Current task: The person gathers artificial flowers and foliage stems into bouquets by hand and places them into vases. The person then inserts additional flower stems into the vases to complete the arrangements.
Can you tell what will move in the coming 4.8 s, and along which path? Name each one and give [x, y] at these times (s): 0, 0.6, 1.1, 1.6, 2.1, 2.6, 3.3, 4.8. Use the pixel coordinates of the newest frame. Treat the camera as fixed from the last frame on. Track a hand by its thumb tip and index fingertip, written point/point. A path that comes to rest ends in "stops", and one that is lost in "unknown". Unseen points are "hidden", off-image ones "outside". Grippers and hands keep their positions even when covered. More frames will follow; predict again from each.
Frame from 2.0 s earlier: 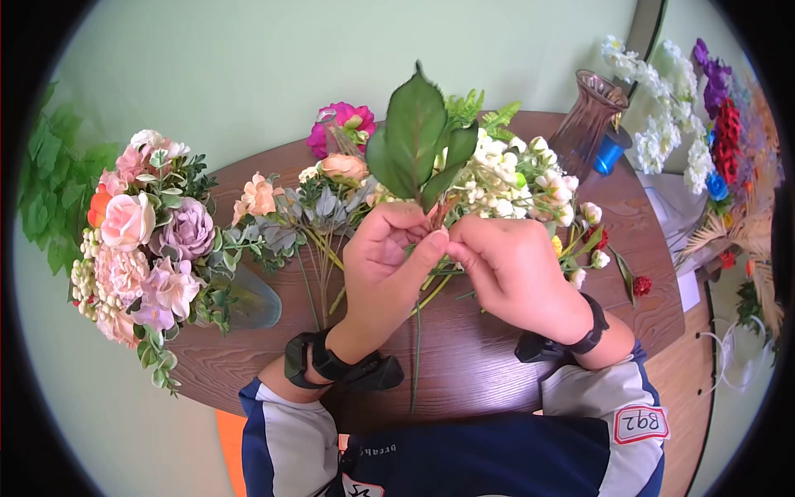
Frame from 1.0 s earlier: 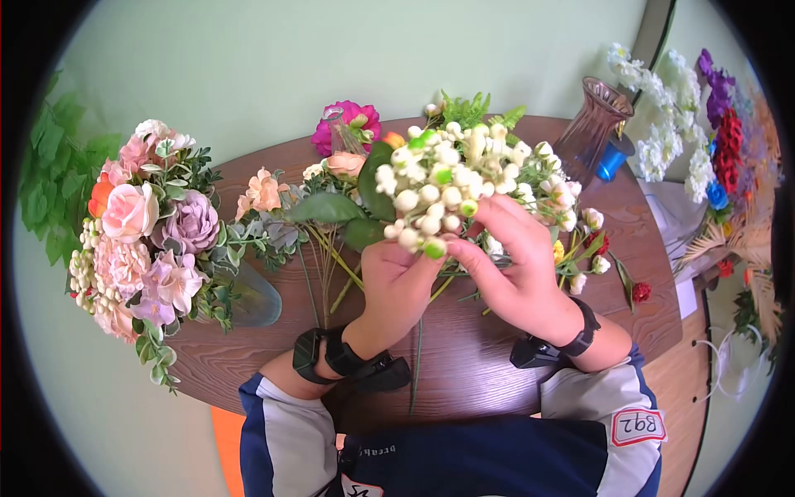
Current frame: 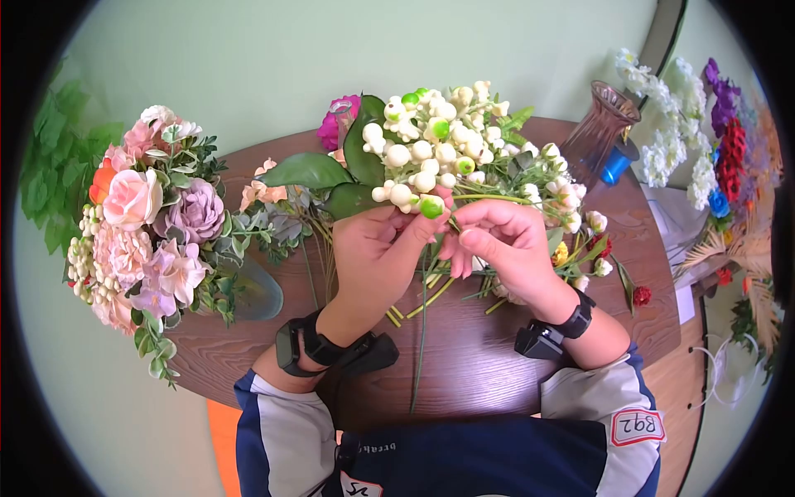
white berry bunch with green leaves: [410, 168] [418, 192] [428, 199] [422, 198] [409, 193] [408, 194] [383, 191] [403, 192]
left hand: [433, 216]/[432, 194] [436, 232]/[446, 215] [438, 242]/[436, 220] [437, 243]/[446, 220] [441, 238]/[434, 207] [450, 248]/[448, 226] [440, 236]/[440, 213] [429, 234]/[429, 219]
right hand: [466, 233]/[448, 225] [468, 243]/[468, 232] [475, 241]/[477, 244] [477, 224]/[467, 232] [470, 208]/[454, 246] [470, 211]/[460, 266] [476, 237]/[476, 215] [442, 288]/[445, 263]

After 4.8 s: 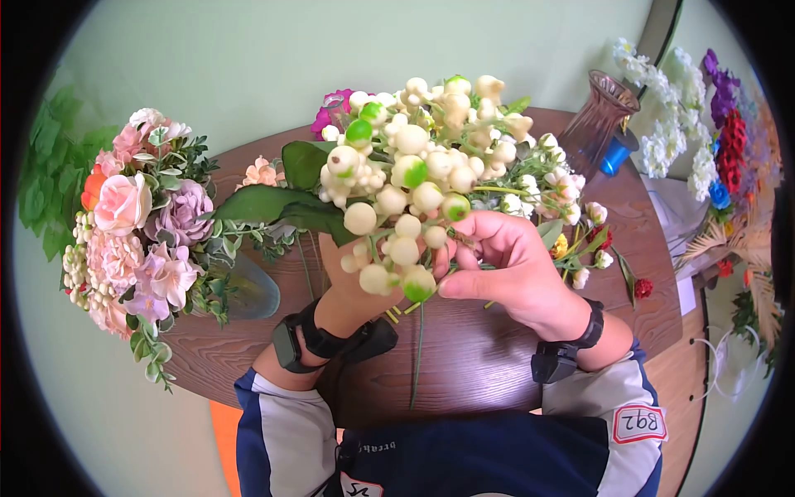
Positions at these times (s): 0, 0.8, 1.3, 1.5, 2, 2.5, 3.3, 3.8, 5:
white berry bunch with green leaves: [395, 186] [391, 145] [394, 143] [395, 146] [391, 150] [392, 150] [391, 155] [396, 156] [385, 159]
left hand: [423, 229]/[422, 213] [419, 197]/[422, 184] [414, 206]/[404, 193] [415, 211]/[410, 197] [420, 208]/[414, 193] [426, 211]/[422, 191] [428, 212]/[425, 191] [430, 207]/[428, 180] [428, 207]/[422, 179]
right hand: [438, 285]/[440, 259] [447, 249]/[442, 200] [444, 251]/[436, 207] [445, 243]/[438, 209] [442, 244]/[440, 223] [448, 227]/[444, 220] [456, 223]/[443, 224] [457, 229]/[446, 227] [470, 240]/[457, 224]

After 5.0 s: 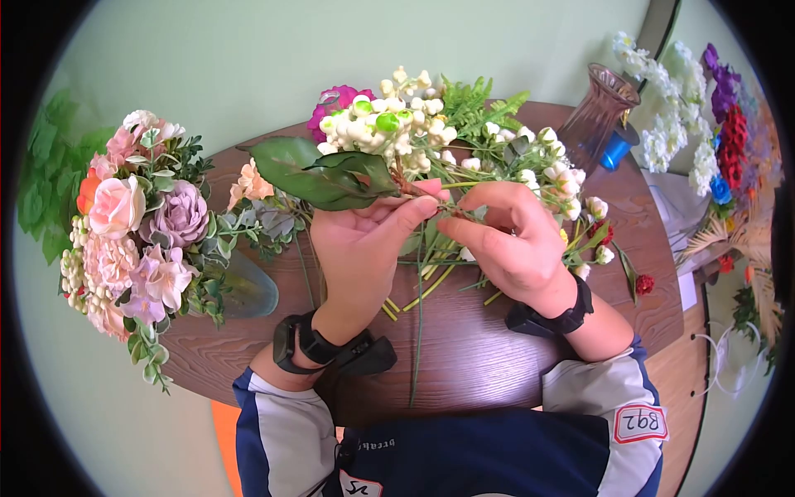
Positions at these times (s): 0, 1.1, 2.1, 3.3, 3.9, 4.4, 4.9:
white berry bunch with green leaves: [379, 155] [397, 151] [401, 149] [387, 159] stops
right hand: [467, 237]/[454, 221] [455, 234]/[452, 222] [450, 226]/[446, 209] [451, 220]/[451, 215] [443, 213]/[441, 209] [447, 213]/[444, 211] [442, 223]/[438, 219]

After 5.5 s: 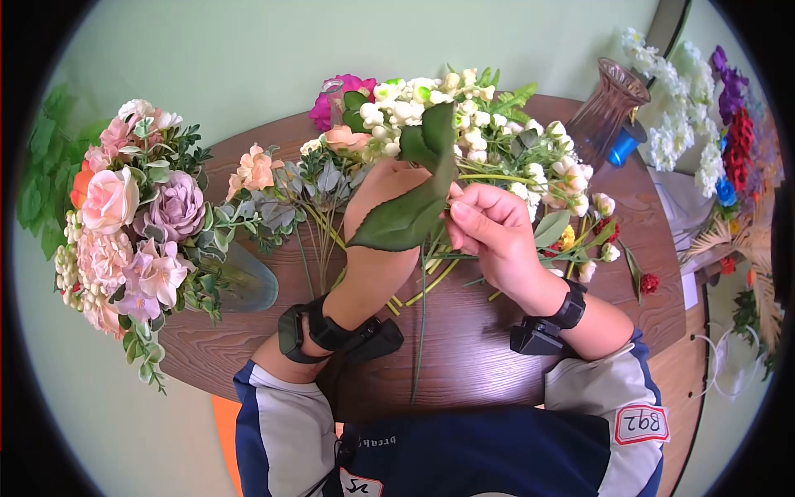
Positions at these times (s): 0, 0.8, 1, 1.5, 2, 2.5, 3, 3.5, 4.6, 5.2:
white berry bunch with green leaves: [422, 143] [418, 141] [418, 139] [449, 152] [448, 163] [424, 153] [402, 142] [416, 138] [426, 145] [419, 140]
left hand: [432, 193]/[440, 183] [430, 185]/[432, 177] [428, 187]/[429, 173] [455, 211]/[448, 189] [463, 223]/[467, 192] [448, 206]/[452, 176] [430, 195]/[434, 168] [438, 194]/[436, 159] [440, 204]/[439, 179] [435, 205]/[428, 184]
right hand: [456, 205]/[449, 216] [455, 200]/[450, 192] [459, 194]/[448, 198] [462, 198]/[467, 198] [459, 215]/[467, 219] [458, 216]/[462, 209] [452, 222]/[446, 218] [455, 221]/[443, 224] [450, 236]/[463, 226] [475, 222]/[474, 229]

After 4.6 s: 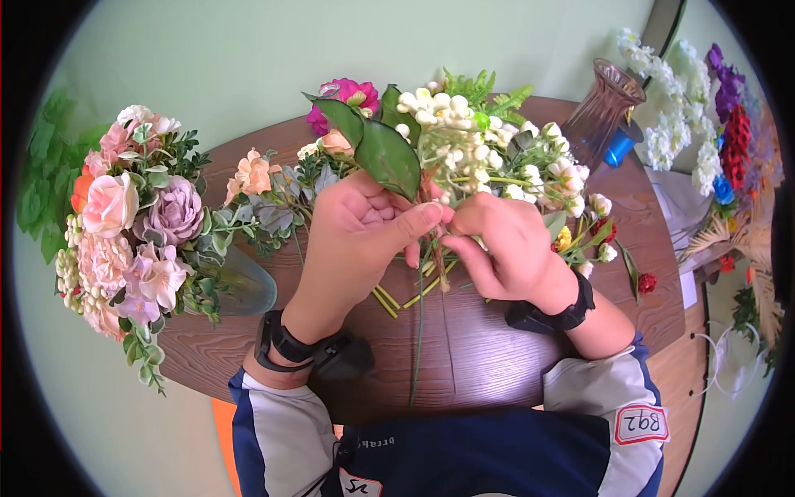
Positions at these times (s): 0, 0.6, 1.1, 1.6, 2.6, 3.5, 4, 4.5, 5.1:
white berry bunch with green leaves: [420, 149] [413, 144] [431, 161] [399, 144] [408, 153] [391, 145] [382, 159] [374, 135] [416, 151]
left hand: [434, 207]/[433, 183] [428, 208]/[422, 187] [445, 238]/[433, 209] [425, 204]/[415, 178] [434, 217]/[425, 195] [421, 218]/[412, 183] [412, 241]/[398, 182] [390, 219]/[377, 156] [431, 221]/[432, 197]
right hand: [445, 238]/[457, 229] [469, 224]/[468, 231] [460, 264]/[465, 255] [442, 236]/[443, 225] [461, 223]/[440, 238] [454, 226]/[434, 231] [465, 253]/[448, 225] [459, 251]/[444, 214] [442, 266]/[451, 228]

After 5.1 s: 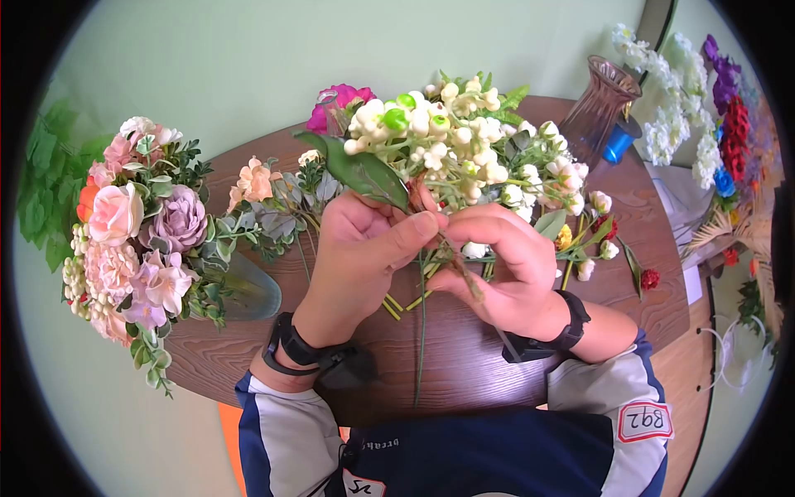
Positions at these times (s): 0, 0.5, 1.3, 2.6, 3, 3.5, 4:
white berry bunch with green leaves: [410, 155] [385, 153] [349, 143] [370, 148] [381, 150] [382, 145] [387, 143]
left hand: [426, 223]/[427, 200] [423, 210]/[429, 192] [394, 194]/[389, 168] [407, 210]/[400, 181] [410, 210]/[405, 186] [407, 210]/[404, 184] [413, 220]/[411, 188]
right hand: [439, 267]/[446, 230] [456, 250]/[426, 250] [439, 297]/[437, 279] [468, 216]/[457, 221] [456, 217]/[437, 234] [460, 229]/[432, 245] [446, 236]/[415, 245]

